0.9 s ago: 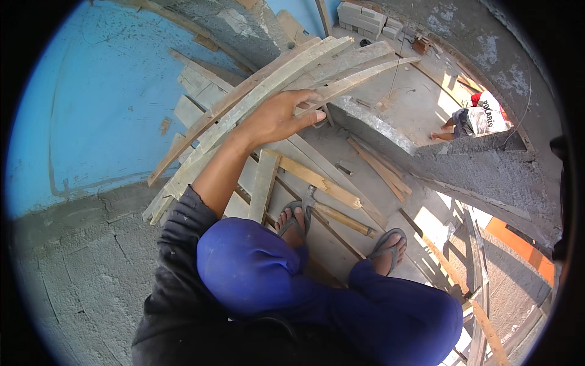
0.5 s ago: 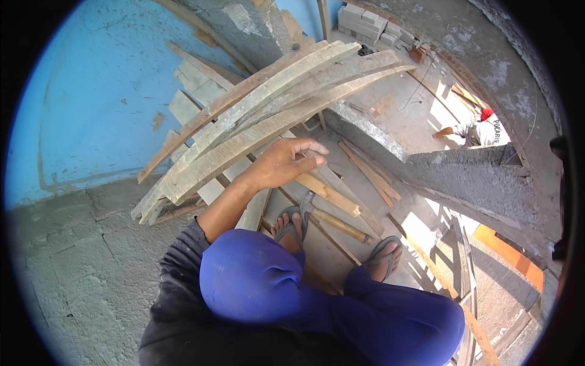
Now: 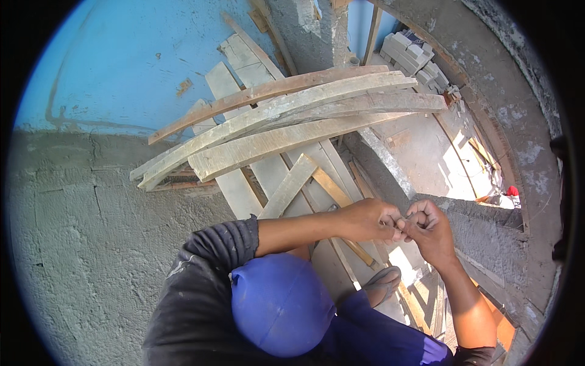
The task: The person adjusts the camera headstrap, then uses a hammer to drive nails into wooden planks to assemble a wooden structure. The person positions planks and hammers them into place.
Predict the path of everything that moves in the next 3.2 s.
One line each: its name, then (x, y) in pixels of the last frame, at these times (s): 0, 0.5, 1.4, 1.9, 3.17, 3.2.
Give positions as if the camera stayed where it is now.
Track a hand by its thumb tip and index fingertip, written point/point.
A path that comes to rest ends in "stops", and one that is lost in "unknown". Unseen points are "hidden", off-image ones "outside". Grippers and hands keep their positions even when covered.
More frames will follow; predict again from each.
claw hammer with wooden handle: (355, 247) (339, 231) (336, 178) (325, 183) (356, 209) (356, 209)
small metal nail: (404, 219) (289, 164) (306, 169) hidden hidden hidden
left hand: (394, 238)/(398, 231) (292, 168)/(294, 166) (306, 169)/(305, 166) (304, 171)/(305, 166) (307, 190)/(297, 165) (307, 191)/(297, 165)
right hand: (400, 223)/(406, 213) (348, 251)/(348, 238) (347, 202)/(347, 173) (341, 202)/(343, 179) (354, 233)/(367, 220) (354, 233)/(367, 219)

